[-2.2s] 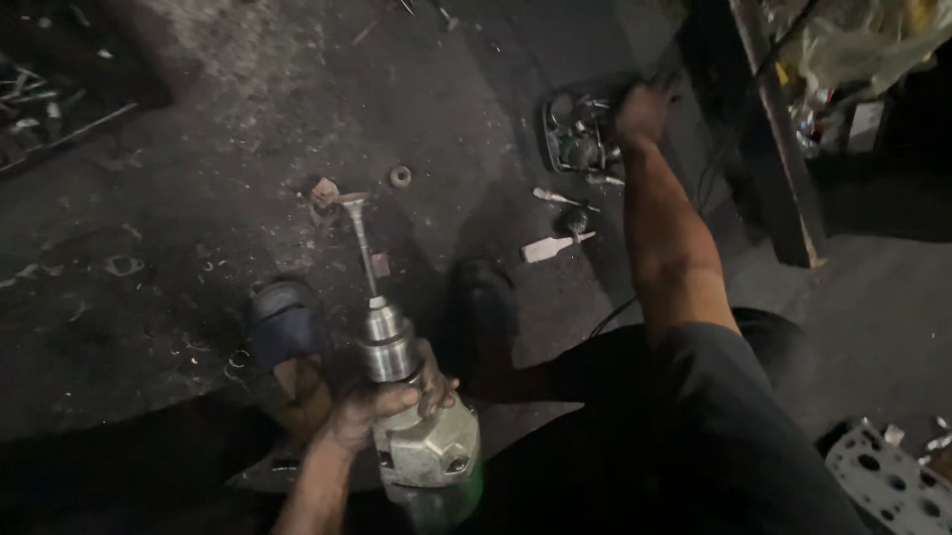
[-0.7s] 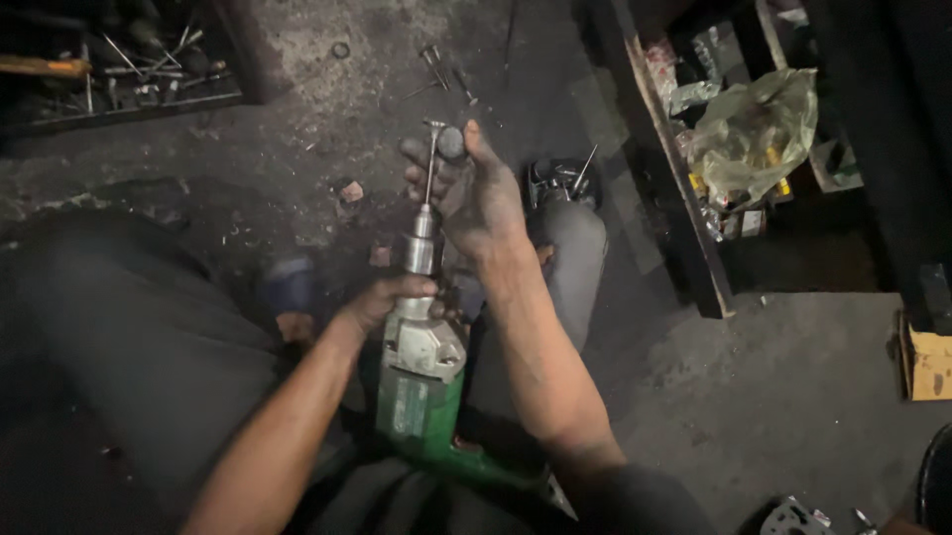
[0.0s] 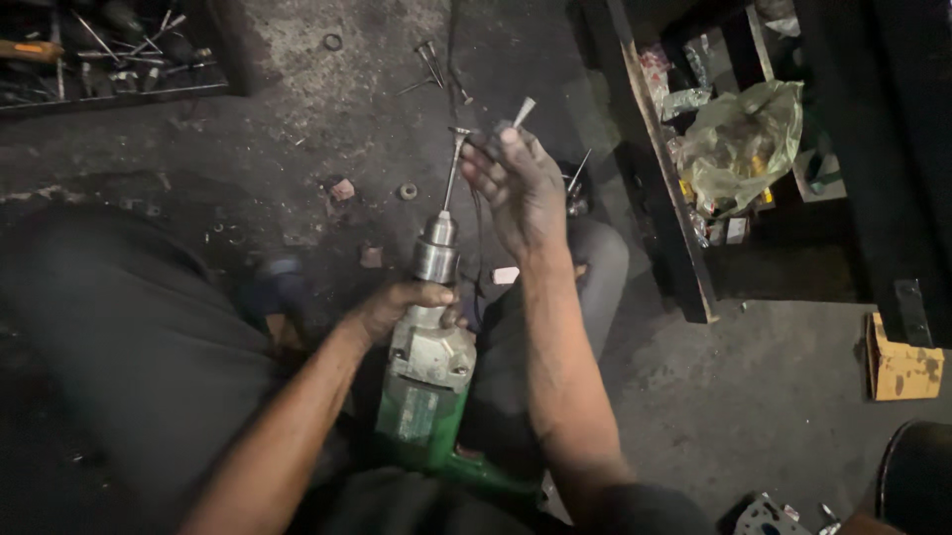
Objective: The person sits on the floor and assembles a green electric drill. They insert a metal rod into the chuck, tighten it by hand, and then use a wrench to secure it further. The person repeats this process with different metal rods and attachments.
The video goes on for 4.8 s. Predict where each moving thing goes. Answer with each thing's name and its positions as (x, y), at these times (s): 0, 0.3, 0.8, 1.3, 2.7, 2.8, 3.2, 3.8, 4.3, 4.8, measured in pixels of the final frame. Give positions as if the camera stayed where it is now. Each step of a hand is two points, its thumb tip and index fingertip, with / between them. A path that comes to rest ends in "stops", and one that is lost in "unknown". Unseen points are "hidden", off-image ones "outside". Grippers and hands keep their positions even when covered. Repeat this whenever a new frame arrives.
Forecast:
metal engine valve rod: (452, 169) (453, 169) (455, 203) (467, 134) (460, 166) (461, 161) (464, 142) (461, 157) stops
grey grinding stone with metal shank: (506, 137) (477, 146) (483, 149) (481, 147) (477, 144) (480, 144) (481, 142) (479, 142) (473, 140) (470, 139)
left hand: (445, 297)/(453, 308) (448, 295)/(457, 303) (455, 294)/(461, 294) stops
right hand: (507, 138)/(499, 126) (501, 148)/(460, 112) (495, 135)/(457, 105) (503, 123)/(454, 108) (506, 142)/(453, 107) (504, 142)/(467, 117) (492, 149)/(478, 123) (490, 134)/(476, 113) (485, 127)/(468, 104) (477, 120)/(454, 96)

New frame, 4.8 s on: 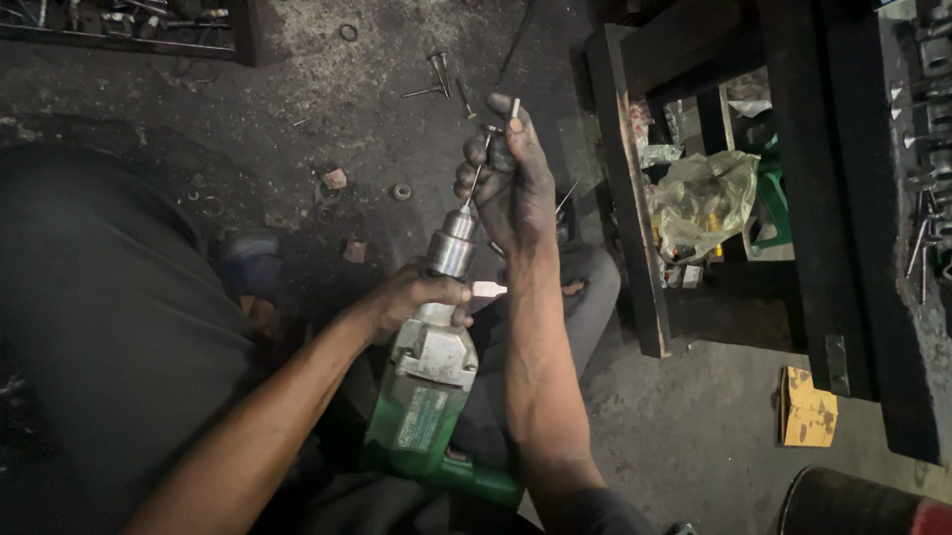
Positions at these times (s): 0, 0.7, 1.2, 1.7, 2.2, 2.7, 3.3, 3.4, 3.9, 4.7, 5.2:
green electric drill: (430, 370) (430, 370) (427, 370) (434, 375) (428, 372) (430, 373) (429, 379) (429, 381) (428, 385) (437, 386) (464, 413)
metal engine valve rod: (479, 166) (479, 166) (480, 167) (491, 179) (483, 174) (478, 184) (497, 168) (497, 171) (504, 174) (512, 197) (514, 286)
grey grinding stone with metal shank: (504, 146) (505, 147) (509, 148) (514, 162) (517, 149) (495, 146) (485, 157) (486, 159) (493, 163) (544, 170) (606, 168)
left hand: (464, 294)/(466, 297) (461, 294)/(469, 291) (459, 294)/(464, 295) (466, 302)/(470, 300) (460, 296)/(466, 294) (461, 298)/(465, 294) (462, 306)/(471, 303) (462, 306)/(473, 301) (462, 313)/(482, 302) (469, 336)/(481, 328) (472, 434)/(489, 403)
right hand: (518, 129)/(494, 100) (521, 134)/(504, 91) (519, 145)/(517, 98) (548, 151)/(512, 126) (531, 147)/(512, 119) (494, 157)/(478, 146) (451, 160)/(468, 155) (449, 164)/(469, 158) (457, 171)/(476, 165) (549, 166)/(548, 133) (639, 200)/(582, 116)

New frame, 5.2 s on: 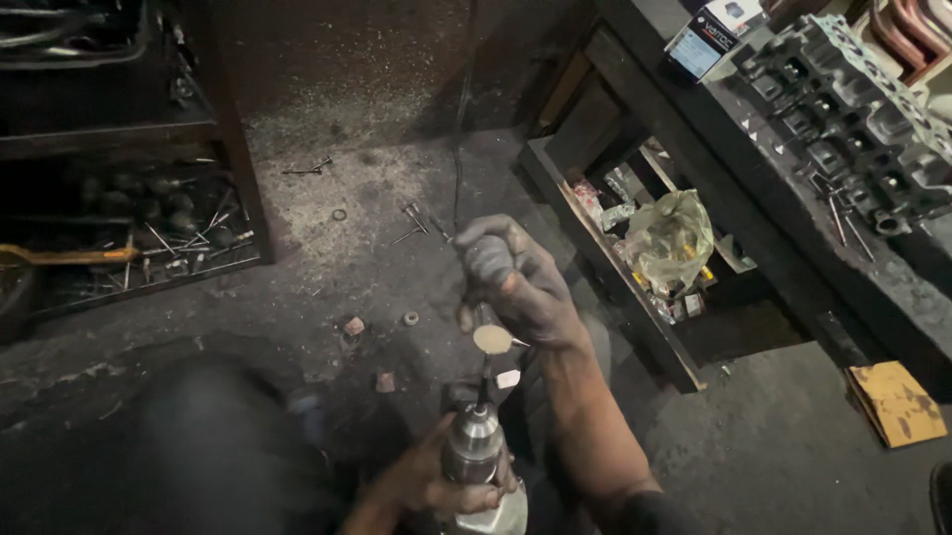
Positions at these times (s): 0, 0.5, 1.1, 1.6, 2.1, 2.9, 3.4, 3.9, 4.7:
green electric drill: (482, 487) (491, 498) (480, 507) (474, 516) (476, 523) (474, 520) (473, 519) (469, 515) (465, 502)
metal engine valve rod: (488, 364) (506, 394) (502, 399) (497, 416) (496, 428) (492, 425) (487, 423) (485, 425) hidden
grey grinding stone with metal shank: (486, 260) (503, 309) (488, 337) (484, 347) (484, 351) (471, 356) (456, 357) (488, 354) (491, 350)
left hand: (493, 503)/(502, 472) (503, 531)/(513, 507) outside/(495, 514) outside/(500, 496) outside/(499, 514) outside/(491, 512) outside/(496, 510) outside/(487, 513) (473, 533)/(482, 501)
right hand: (508, 273)/(464, 235) (533, 355)/(480, 311) (460, 376)/(485, 369) (449, 390)/(481, 382) (446, 405)/(491, 387) (431, 414)/(466, 389) (424, 423)/(452, 405) (428, 404)/(468, 392) (428, 406)/(459, 384)

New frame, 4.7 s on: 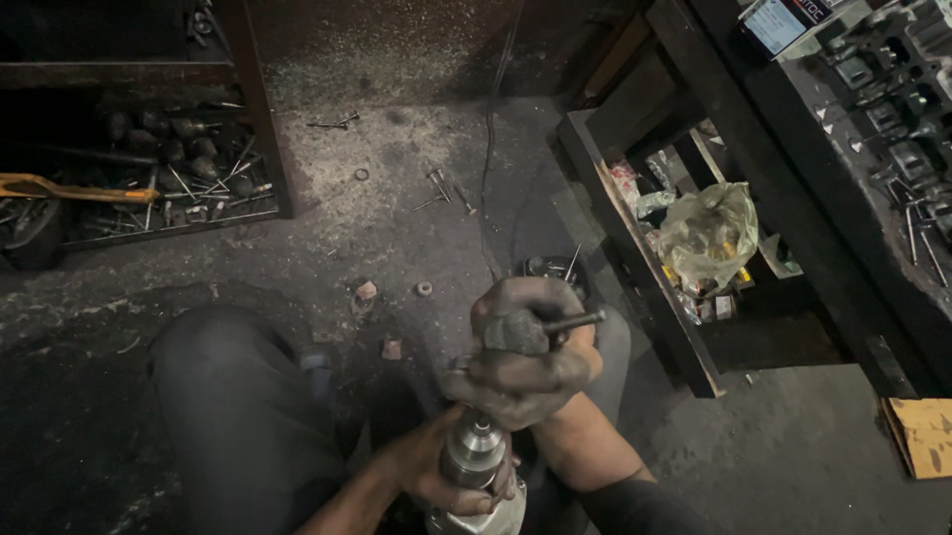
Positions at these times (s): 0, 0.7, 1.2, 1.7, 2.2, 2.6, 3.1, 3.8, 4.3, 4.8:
green electric drill: (478, 479) (475, 479) (478, 484) (479, 484) (477, 481) (479, 481) (481, 481) (470, 476) (473, 454) (462, 443)
metal engine valve rod: hidden hidden hidden hidden hidden hidden (504, 382) (424, 362) (419, 318) (417, 329)
grey grinding stone with metal shank: (521, 331) (507, 312) (515, 317) (520, 319) (535, 332) (534, 326) (511, 320) (549, 221) hidden hidden
left hand: (485, 509)/(495, 478) (483, 511)/(490, 488) (485, 512)/(494, 486) (484, 509)/(498, 477) (485, 512)/(493, 488) (488, 514)/(497, 487) (490, 514)/(497, 488) (469, 492)/(479, 473) (464, 453)/(473, 438) (464, 448)/(471, 433)
right hand: (450, 384)/(486, 365) (438, 364)/(493, 336) (435, 372)/(491, 354) (440, 365)/(491, 355) (443, 377)/(508, 358) (449, 382)/(507, 361) (450, 372)/(501, 344) (583, 215)/(548, 194) (471, 313)/(471, 293) (499, 364)/(504, 361)

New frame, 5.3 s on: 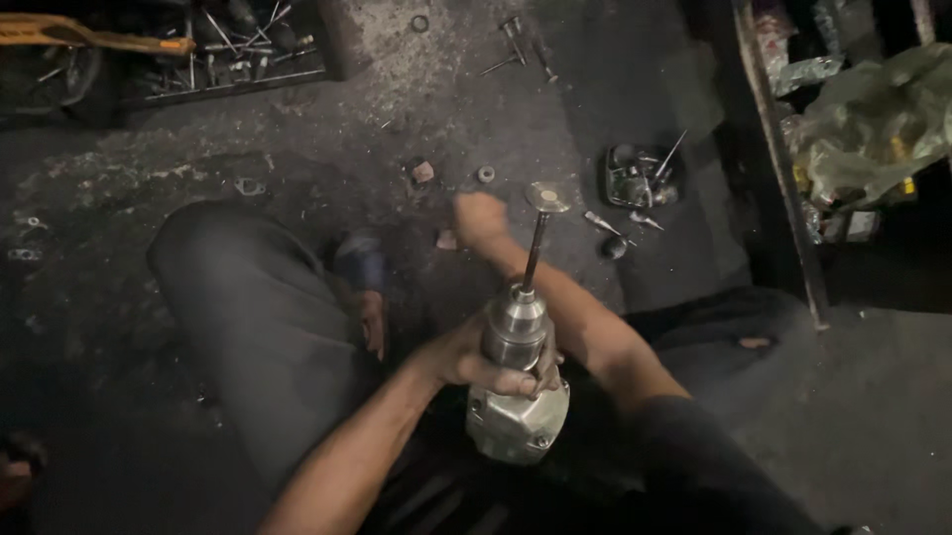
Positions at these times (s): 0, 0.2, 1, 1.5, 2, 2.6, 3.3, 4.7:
green electric drill: (516, 398) (516, 407) (535, 442) (556, 463) (548, 457) (541, 427) (500, 366) (498, 299)
metal engine valve rod: (538, 238) (533, 238) (558, 297) (578, 360) (586, 349) (565, 270) (494, 172) (451, 196)
grey grinding stone with metal shank: hidden hidden (611, 118) (635, 335) (590, 284) (627, 183) (528, 139) (444, 216)
left hand: (525, 393)/(541, 371) (521, 402)/(538, 381) (538, 457)/(553, 429) (554, 491)/(605, 425) (556, 479)/(563, 451) (545, 423)/(564, 395) (498, 296)/(514, 295) (494, 297)/(502, 289)
right hand: (456, 239)/(469, 226) (362, 217)/(352, 203) (686, 76)/(586, 60) (789, 382)/(583, 354) (544, 343)/(604, 338) (688, 220)/(616, 160) (553, 130)/(508, 144) (463, 214)/(461, 204)

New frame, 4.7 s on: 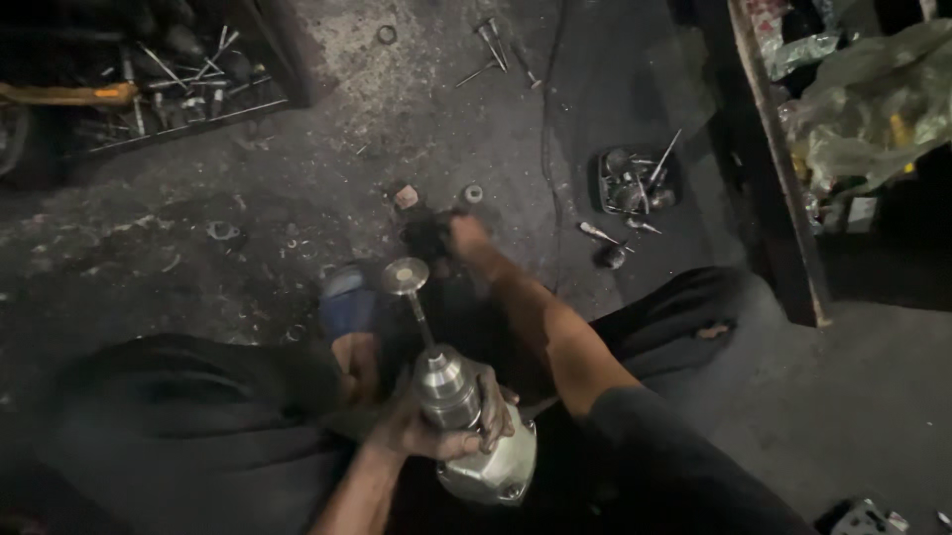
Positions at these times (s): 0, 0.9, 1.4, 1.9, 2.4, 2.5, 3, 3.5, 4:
green electric drill: (479, 441) (477, 462) (503, 487) (508, 491) (502, 496) (498, 487) (496, 490) (499, 485) (500, 459)
metal engine valve rod: (415, 303) (440, 271) (498, 261) (513, 263) (512, 259) (510, 255) (497, 258) (497, 256) (504, 234)
grey grinding stone with metal shank: (428, 235) (395, 231) stops
small reddish sandpaper scrap: (406, 196) (399, 146) (494, 283) (533, 299) (522, 312) (508, 309) (486, 298) (493, 306) hidden
left hand: (473, 447)/(485, 420) (474, 432)/(492, 402) (509, 415)/(527, 411) (518, 418)/(534, 410) (511, 427)/(525, 418) (512, 419)/(525, 412) (506, 426)/(517, 414) (508, 418)/(521, 408) (507, 388)/(520, 389)
right hand: (449, 235)/(446, 222) (419, 134)/(413, 126) (521, 254)/(488, 255) (562, 281)/(518, 256) (512, 275)/(501, 293) (510, 269)/(502, 289) (492, 270)/(482, 285) (492, 272)/(474, 284) (526, 262)/(498, 265)

